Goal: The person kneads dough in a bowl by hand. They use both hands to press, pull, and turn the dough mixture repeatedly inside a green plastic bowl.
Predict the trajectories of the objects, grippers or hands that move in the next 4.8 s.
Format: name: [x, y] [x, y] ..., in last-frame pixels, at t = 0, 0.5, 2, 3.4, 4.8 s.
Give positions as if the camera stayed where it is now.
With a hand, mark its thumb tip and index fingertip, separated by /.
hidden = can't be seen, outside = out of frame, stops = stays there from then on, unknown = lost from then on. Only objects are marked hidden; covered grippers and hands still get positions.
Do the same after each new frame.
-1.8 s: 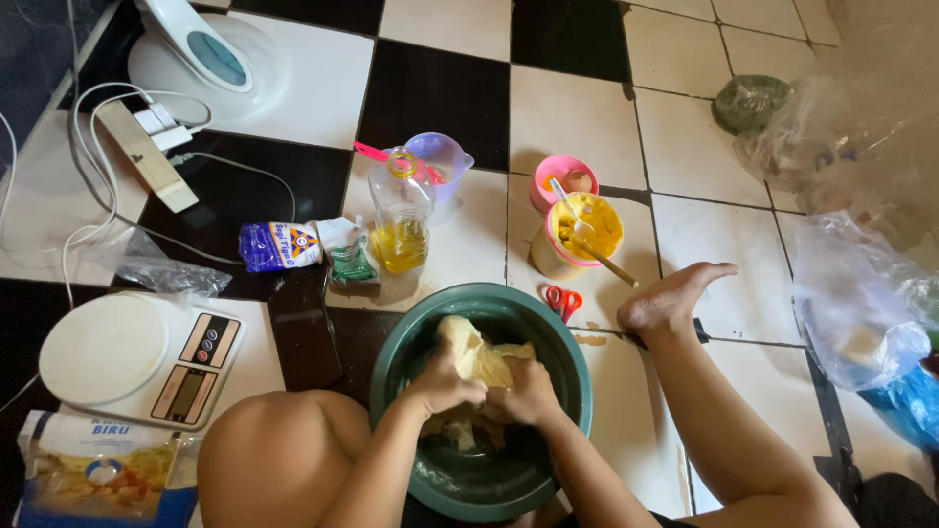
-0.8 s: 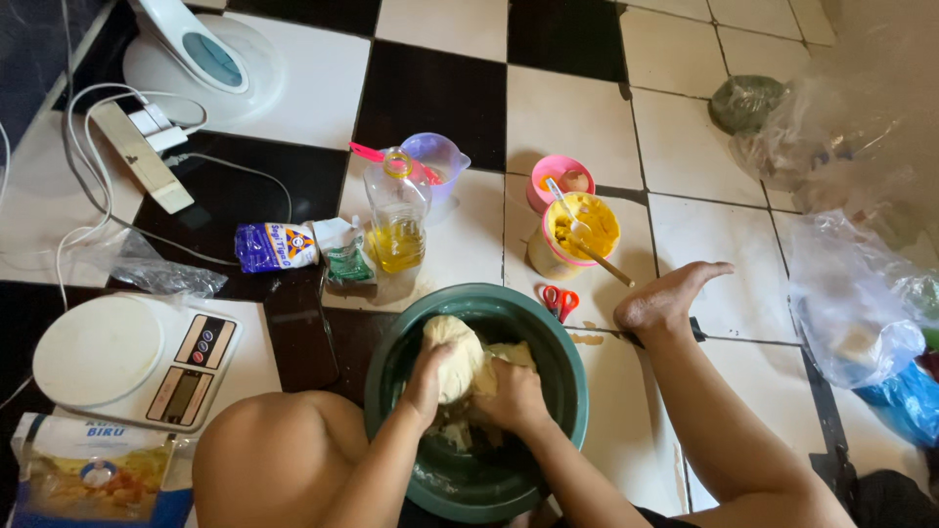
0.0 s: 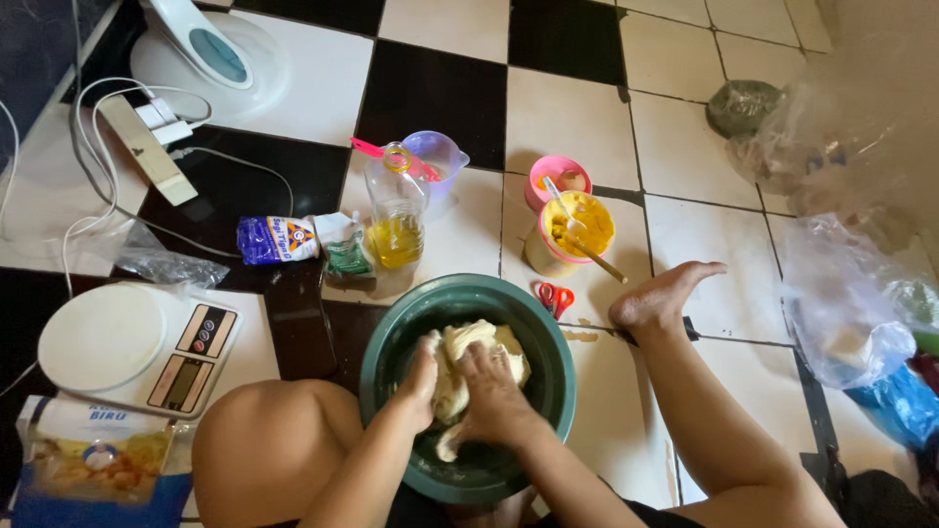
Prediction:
left hand: [440, 339]/[472, 353] [436, 306]/[447, 337] [467, 408]/[485, 349] [446, 331]/[454, 322] [442, 344]/[438, 338]
right hand: [446, 448]/[461, 348] [458, 366]/[453, 346] [476, 364]/[484, 348] [478, 371]/[484, 354] [485, 421]/[488, 421]

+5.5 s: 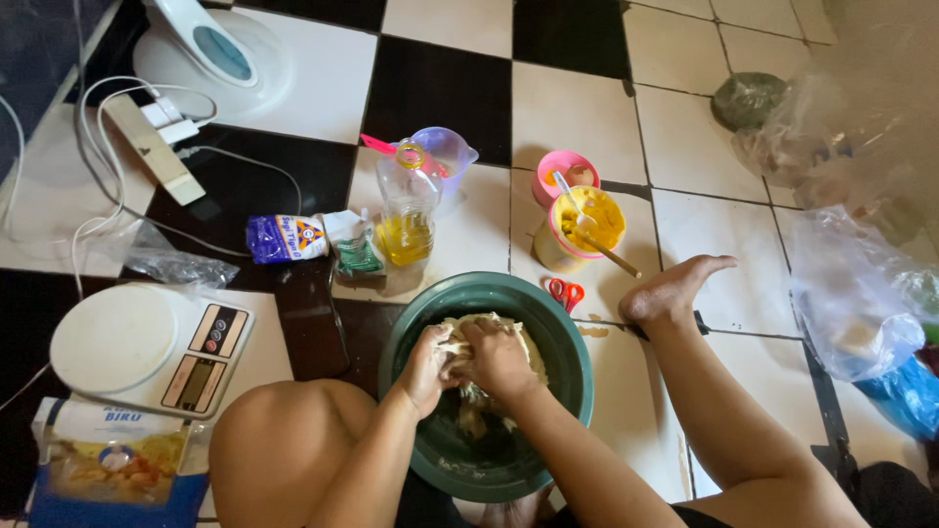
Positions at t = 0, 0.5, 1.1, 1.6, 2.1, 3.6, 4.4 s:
pale yellow dough: [484, 364] [485, 368] [471, 363] [478, 364] [491, 373] [472, 379] [490, 379]
left hand: [451, 328]/[471, 337] [467, 334]/[464, 350] [407, 288]/[437, 311] [412, 296]/[432, 298] [471, 338]/[460, 351] [434, 314]/[444, 339] [431, 307]/[446, 335]
right hand: [449, 377]/[460, 334] [492, 384]/[502, 368] [452, 417]/[470, 345] [486, 381]/[480, 364] [528, 394]/[529, 394] [458, 381]/[451, 327] [499, 426]/[484, 417]

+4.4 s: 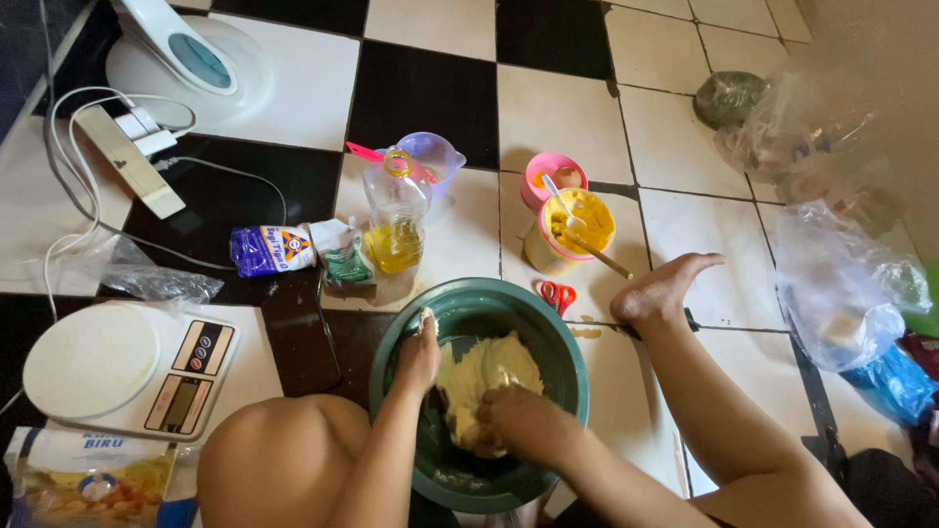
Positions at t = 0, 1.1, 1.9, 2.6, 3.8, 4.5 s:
pale yellow dough: [487, 384] [476, 387] [478, 384] [470, 376] [472, 355] [466, 340]
green plastic bowl: [478, 395] [478, 395] [478, 395] [478, 395] [464, 348] [469, 336]
left hand: [427, 313]/[442, 340] [486, 415]/[461, 356] [464, 365]/[450, 376] [433, 296]/[457, 337] [446, 299]/[440, 320] [415, 321]/[428, 299]
right hand: [498, 432]/[483, 423] [489, 395]/[488, 364] [509, 395]/[506, 381] [460, 382]/[457, 367] [477, 361]/[473, 346] [475, 344]/[476, 306]

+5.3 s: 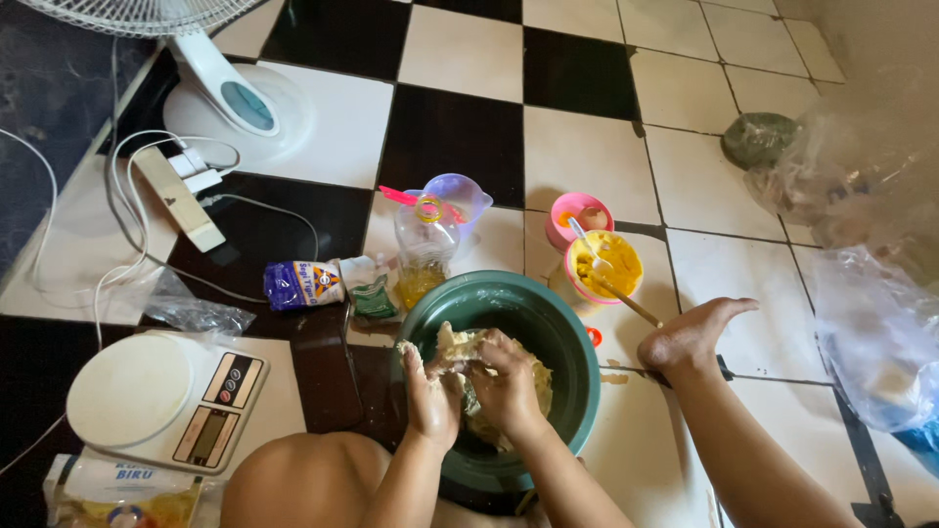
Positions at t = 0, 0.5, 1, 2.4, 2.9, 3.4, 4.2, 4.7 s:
left hand: [407, 350]/[450, 325] [390, 343]/[415, 308] [423, 355]/[427, 313] [435, 353]/[414, 310] [467, 342]/[461, 335] [481, 405]/[468, 379] [452, 351]/[444, 348] [465, 354]/[435, 312]
right hand: [470, 362]/[468, 366] [475, 377]/[478, 339] [482, 351]/[484, 360] [527, 362]/[539, 348] [490, 437]/[476, 425] [507, 390]/[508, 350] [518, 405]/[507, 373] [495, 376]/[496, 352]

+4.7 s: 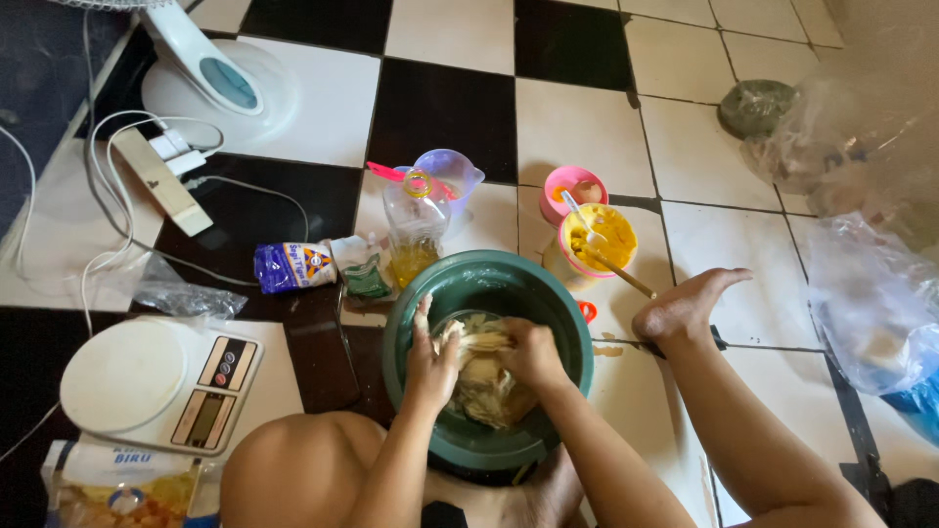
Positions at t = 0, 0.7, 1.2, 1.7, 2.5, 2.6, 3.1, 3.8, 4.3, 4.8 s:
left hand: [457, 336]/[426, 296] [491, 384]/[475, 342] [481, 356]/[471, 335] [495, 373]/[487, 352] [472, 345]/[455, 310] [507, 381]/[492, 333] [491, 364]/[477, 355] [466, 340]/[442, 316] [486, 357]/[468, 344] [462, 346]/[465, 344]
right hand: [488, 357]/[489, 333] [536, 364]/[521, 335] [502, 353]/[510, 339] [513, 341]/[518, 329] [512, 342]/[503, 351] [528, 333]/[512, 345] [501, 355]/[522, 309] [504, 355]/[503, 347] [508, 339]/[506, 320] [503, 371]/[495, 369]

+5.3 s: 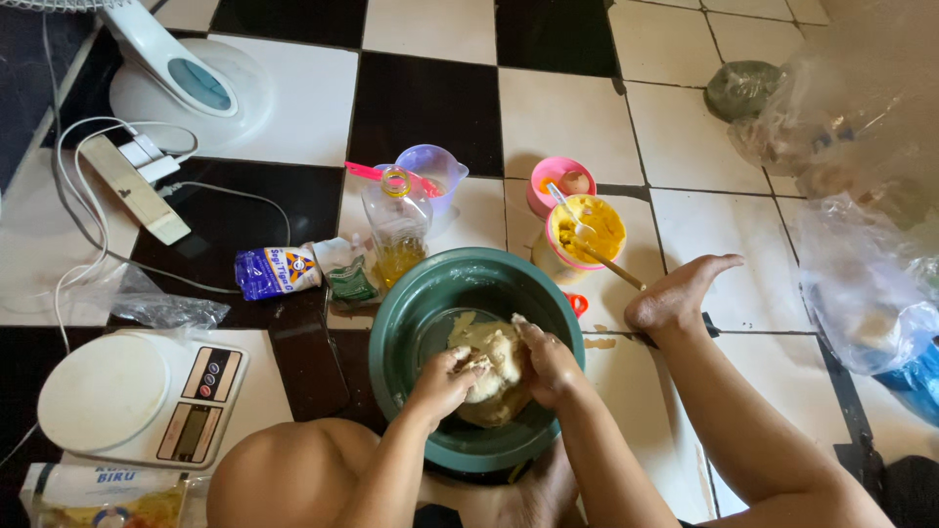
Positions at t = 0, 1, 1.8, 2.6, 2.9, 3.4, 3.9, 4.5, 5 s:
pale yellow dough: [490, 371] [486, 375] [495, 368] [501, 400] [495, 399] [469, 364] [458, 354] [470, 371] [462, 372]
green plastic bowl: [477, 359] [477, 359] [477, 359] [492, 382] [494, 382] [458, 363] [451, 362] [464, 359] [464, 359]
left hand: [480, 367]/[469, 353] [447, 341]/[483, 341] [463, 332]/[458, 323] [489, 373]/[465, 366] [472, 379]/[460, 362] [439, 343]/[421, 334] [499, 344]/[463, 318] [459, 344]/[476, 355] [399, 318]/[411, 300]
right hand: [516, 312]/[502, 337] [483, 361]/[479, 342] [514, 327]/[506, 297] [503, 378]/[496, 364] [505, 371]/[503, 368] [480, 411]/[461, 391] [466, 385]/[457, 375] [462, 375]/[482, 310] [451, 365]/[468, 332]

